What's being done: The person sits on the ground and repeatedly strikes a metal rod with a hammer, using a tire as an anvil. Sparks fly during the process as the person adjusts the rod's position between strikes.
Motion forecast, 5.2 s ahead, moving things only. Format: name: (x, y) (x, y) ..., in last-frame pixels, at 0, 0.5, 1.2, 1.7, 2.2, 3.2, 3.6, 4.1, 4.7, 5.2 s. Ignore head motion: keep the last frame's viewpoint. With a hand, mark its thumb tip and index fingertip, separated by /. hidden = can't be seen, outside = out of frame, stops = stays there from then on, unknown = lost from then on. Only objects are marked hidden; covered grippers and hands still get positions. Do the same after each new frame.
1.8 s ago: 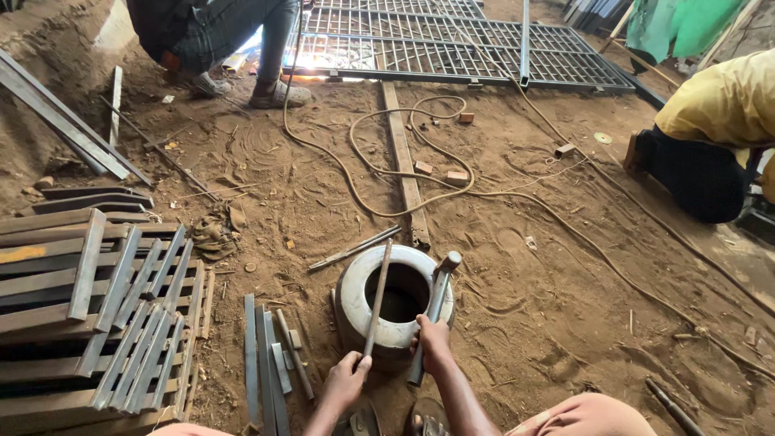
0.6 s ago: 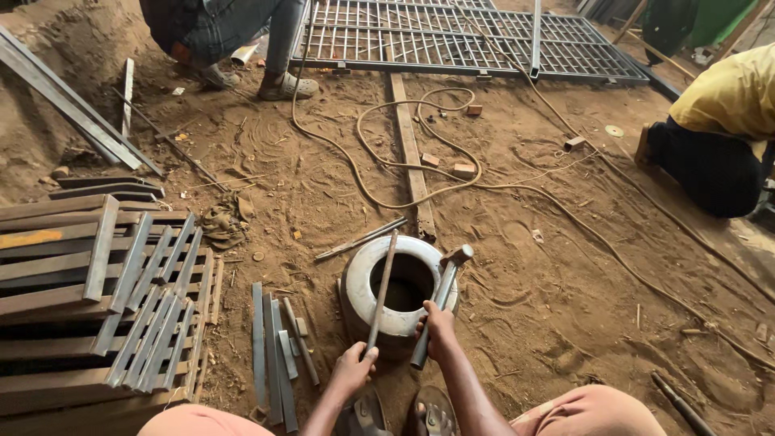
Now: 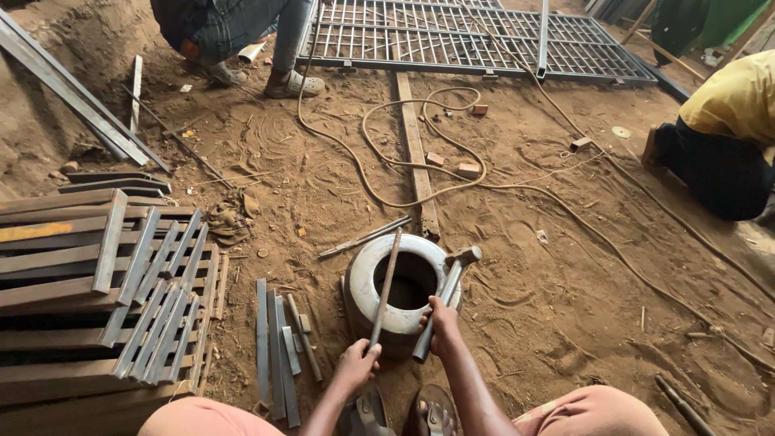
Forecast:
round metal rod: (386, 289) (386, 292) (389, 266) (391, 269) (393, 285) (394, 266) (400, 273) (400, 278) (395, 261) (375, 234)
steel-handled hammer: (444, 297) (445, 298) (446, 271) (446, 269) (446, 265) (411, 232) (503, 173) (429, 248) (433, 252) (435, 256)
left hand: (379, 345)/(375, 355) (378, 346)/(375, 356) (387, 309)/(399, 321) (396, 300)/(413, 308) (401, 354)/(400, 364) (392, 312)/(403, 333) (392, 314)/(404, 335) (394, 318)/(406, 337) (387, 282)/(408, 279) (393, 185)/(400, 186)
right hand: (432, 297)/(432, 304) (432, 298)/(432, 306) (432, 279)/(432, 288) (431, 280)/(430, 290) (439, 259)/(439, 270) (403, 243)/(410, 250) (465, 194)/(464, 196) (424, 253)/(424, 259) (429, 264)/(427, 275) (428, 264)/(429, 275)

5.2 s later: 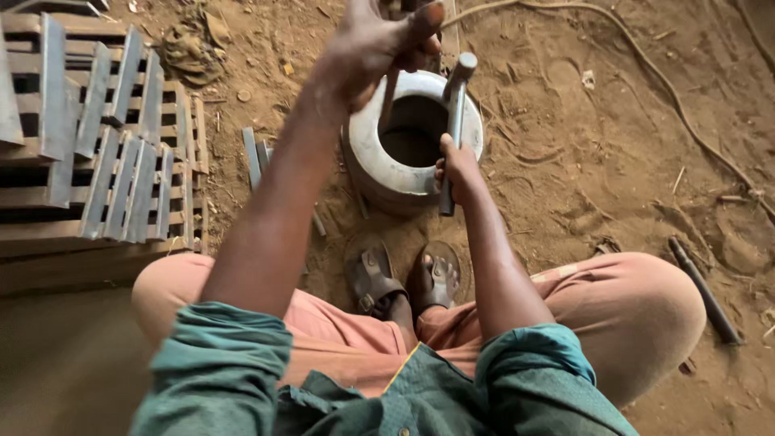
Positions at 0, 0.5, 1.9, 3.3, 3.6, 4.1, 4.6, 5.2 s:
round metal rod: (390, 91) (365, 128) (395, 158) (402, 128) (406, 133) (403, 132) (402, 126) (404, 150)
steel-handled hammer: (455, 127) (455, 126) (454, 129) (449, 129) (452, 128) (477, 105) (452, 154) (482, 139)
left hand: (425, 9)/(432, 17) (391, 46)/(398, 59) (391, 196)/(371, 193) (389, 140)/(413, 157) (413, 149)/(423, 164) (403, 193)/(397, 204) (396, 185)/(394, 196) (402, 189)/(397, 202)
right hand: (446, 136)/(444, 149) (444, 134)/(444, 146) (448, 128)/(440, 144) (443, 133)/(438, 145) (444, 133)/(440, 145) (469, 94)/(463, 100) (445, 144)/(441, 162) (473, 124)/(467, 140)

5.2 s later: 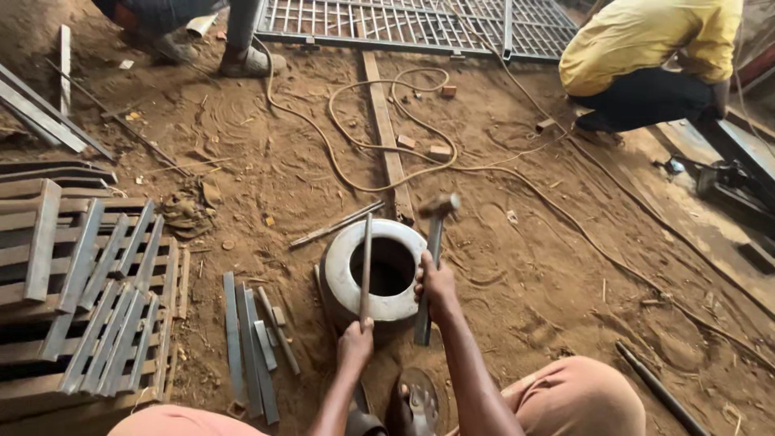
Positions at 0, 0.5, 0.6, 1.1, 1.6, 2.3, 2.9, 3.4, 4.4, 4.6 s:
round metal rod: (367, 271) (358, 251) (356, 251) (354, 257) (363, 264) (361, 259) stops
steel-handled hammer: (432, 257) (401, 214) (382, 245) (412, 251) (446, 169) (393, 229) (411, 242) (411, 243) (412, 211) (401, 216)
left hand: (369, 307)/(366, 320) (364, 303)/(363, 316) (364, 304)/(364, 315) (365, 307)/(365, 323) (374, 315)/(371, 326) (367, 300)/(374, 306) (356, 274)/(373, 264) (358, 274)/(376, 265) (369, 307)/(373, 319) (371, 307)/(375, 319)
right hand: (423, 246)/(420, 258) (386, 231)/(390, 237) (381, 248)/(388, 255) (404, 249)/(406, 259) (423, 188)/(426, 183) (394, 233)/(385, 244) (414, 241)/(400, 251) (415, 241)/(399, 252) (407, 216)/(406, 220) (389, 213)/(396, 215)

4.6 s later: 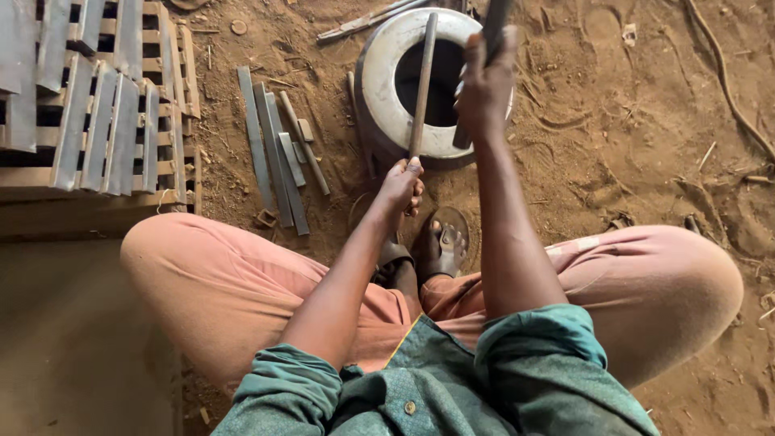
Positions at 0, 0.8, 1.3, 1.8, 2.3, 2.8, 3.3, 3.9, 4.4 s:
round metal rod: (423, 90) (416, 122) (417, 123) (413, 121) (405, 116) (404, 116) (429, 109) (435, 108) (431, 134)
steel-handled hammer: (492, 34) (461, 108) (462, 110) (461, 108) (479, 105) (459, 84) (462, 152) (461, 153) (462, 144)
left hand: (418, 156)/(420, 171) (410, 151)/(423, 162) (407, 150)/(428, 145) (404, 151)/(424, 149) (405, 168)/(408, 181) (401, 170)/(406, 177) (411, 97)/(438, 105) (419, 94)/(435, 106) (425, 107)/(434, 128)
right hand: (476, 24)/(483, 32) (458, 76)/(459, 86) (463, 75)/(457, 85) (462, 71)/(455, 82) (506, 42)/(486, 59) (451, 71)/(449, 81) (458, 70)/(450, 81) (469, 75)/(445, 91) (456, 71)/(449, 81)

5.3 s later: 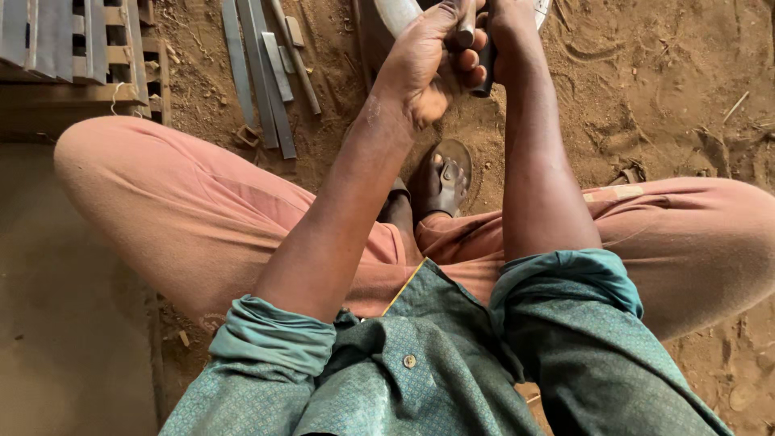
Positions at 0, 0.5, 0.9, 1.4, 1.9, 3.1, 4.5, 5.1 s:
round metal rod: (466, 18) (469, 18) (470, 18) (469, 20) outside outside outside outside
steel-handled hammer: (484, 75) (481, 86) (479, 86) (481, 89) outside (508, 53) (499, 42) (512, 40)
left hand: outside/(468, 16) outside outside/(477, 16) outside/(489, 7) (419, 54)/(425, 71) (415, 21)/(425, 44) (418, 34)/(414, 61) (424, 24)/(445, 45)
right hand: outside/(483, 7) outside/(482, 15) outside/(476, 13) outside/(479, 12) outside (485, 58)/(486, 76) (505, 30)/(476, 57) (527, 26)/(493, 41)

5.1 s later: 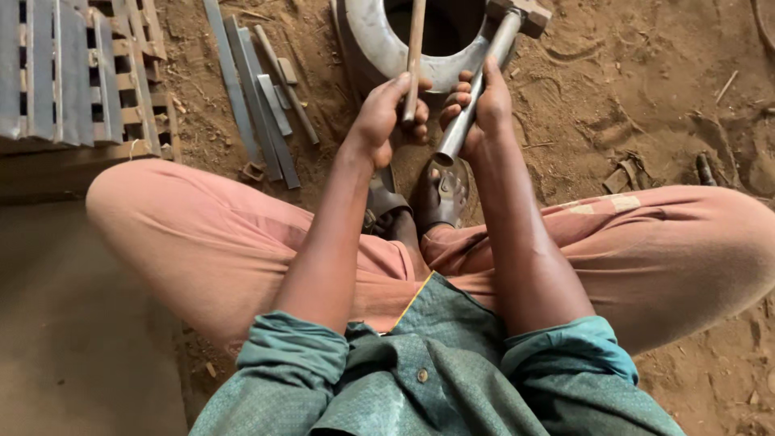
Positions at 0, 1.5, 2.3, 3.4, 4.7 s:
round metal rod: (415, 42) (459, 41) (451, 44) (411, 43) (413, 36)
steel-handled hammer: (487, 73) (485, 93) (492, 83) (545, 75) (532, 59)
left hand: (404, 77)/(425, 90) (428, 34)/(456, 43) (431, 56)/(468, 38) (417, 106)/(415, 123) (384, 92)/(375, 93)
right hand: (498, 58)/(470, 75) (499, 67)/(470, 65) (499, 64)/(467, 69) (574, 56)/(536, 65) (540, 55)/(509, 66)

